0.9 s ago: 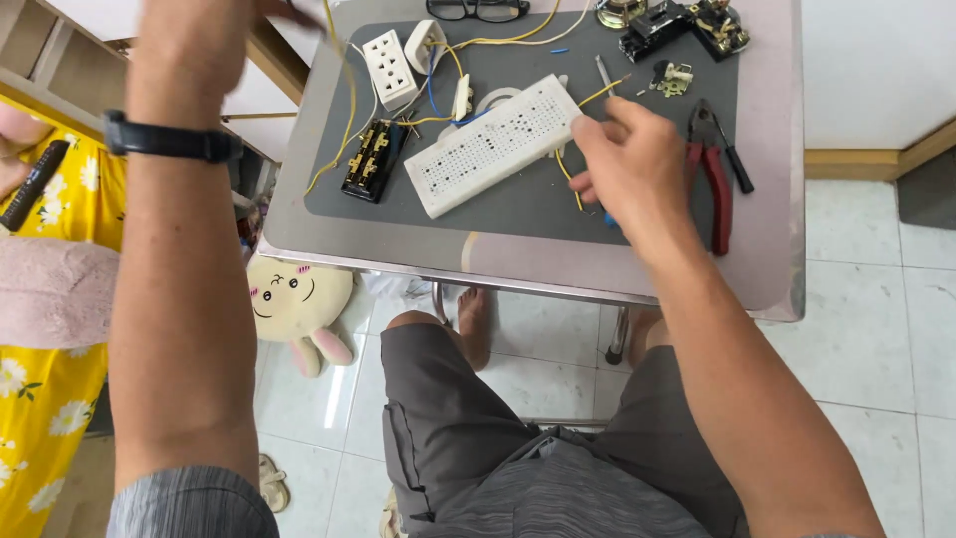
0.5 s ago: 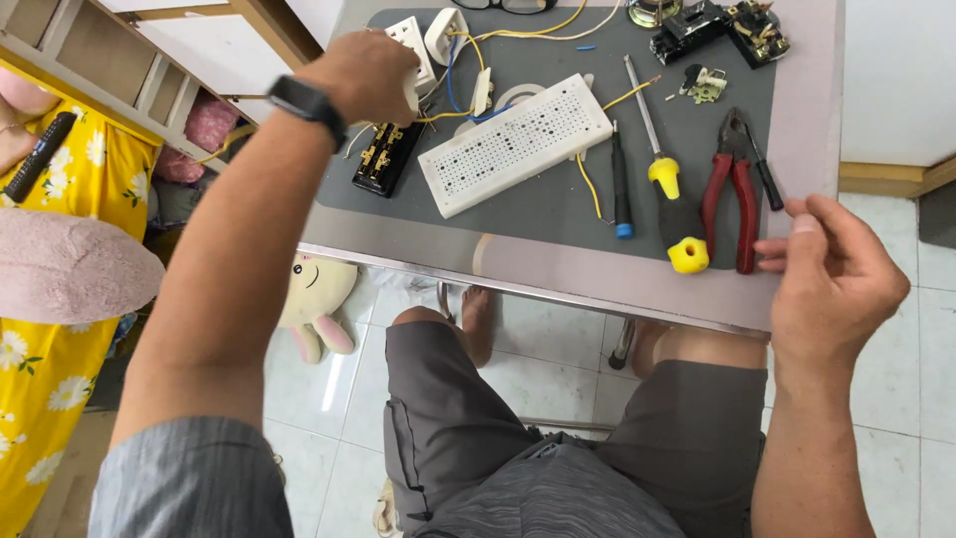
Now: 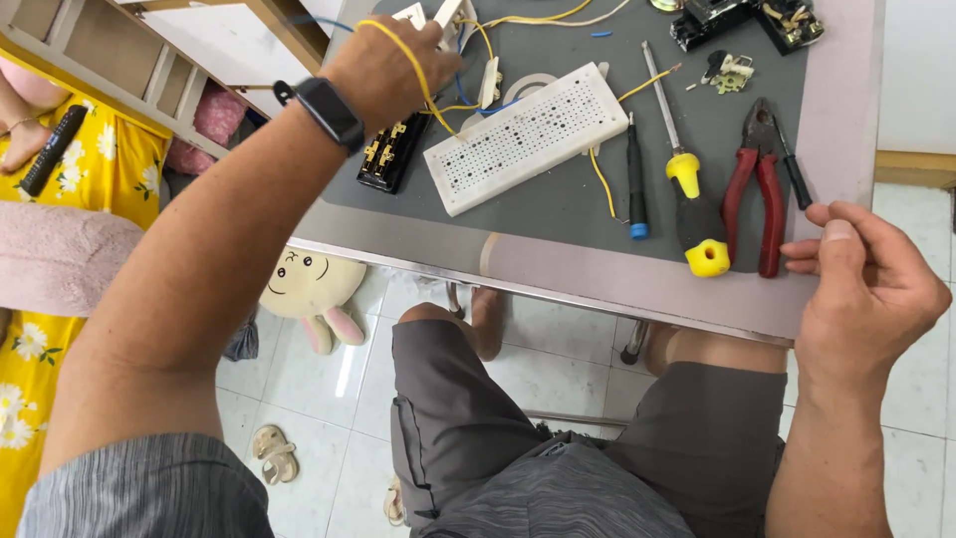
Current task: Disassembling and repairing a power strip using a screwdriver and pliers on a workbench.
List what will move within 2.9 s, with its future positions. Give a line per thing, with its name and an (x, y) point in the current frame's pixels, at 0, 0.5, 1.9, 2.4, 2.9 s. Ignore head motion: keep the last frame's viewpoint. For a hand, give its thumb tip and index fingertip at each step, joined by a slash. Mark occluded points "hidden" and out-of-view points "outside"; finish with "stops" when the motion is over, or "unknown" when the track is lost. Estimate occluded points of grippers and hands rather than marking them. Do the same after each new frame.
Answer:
white perforated power strip casing: (526, 139) (526, 139) (510, 159) (532, 159) (524, 184)
white socket block with yellow and blue wires: (453, 21) hidden (494, 41) stops
short yellow wire: (593, 155) (593, 155) (593, 155) (514, 3) (508, 16)
left hand: (423, 65)/(442, 66) outside (548, 223)/(490, 167) (586, 223)/(519, 168) (544, 246)/(517, 189)
right hand: (841, 227)/(829, 201) (831, 229)/(816, 210) (585, 195)/(606, 189) (589, 64)/(590, 81) (494, 100)/(495, 97)

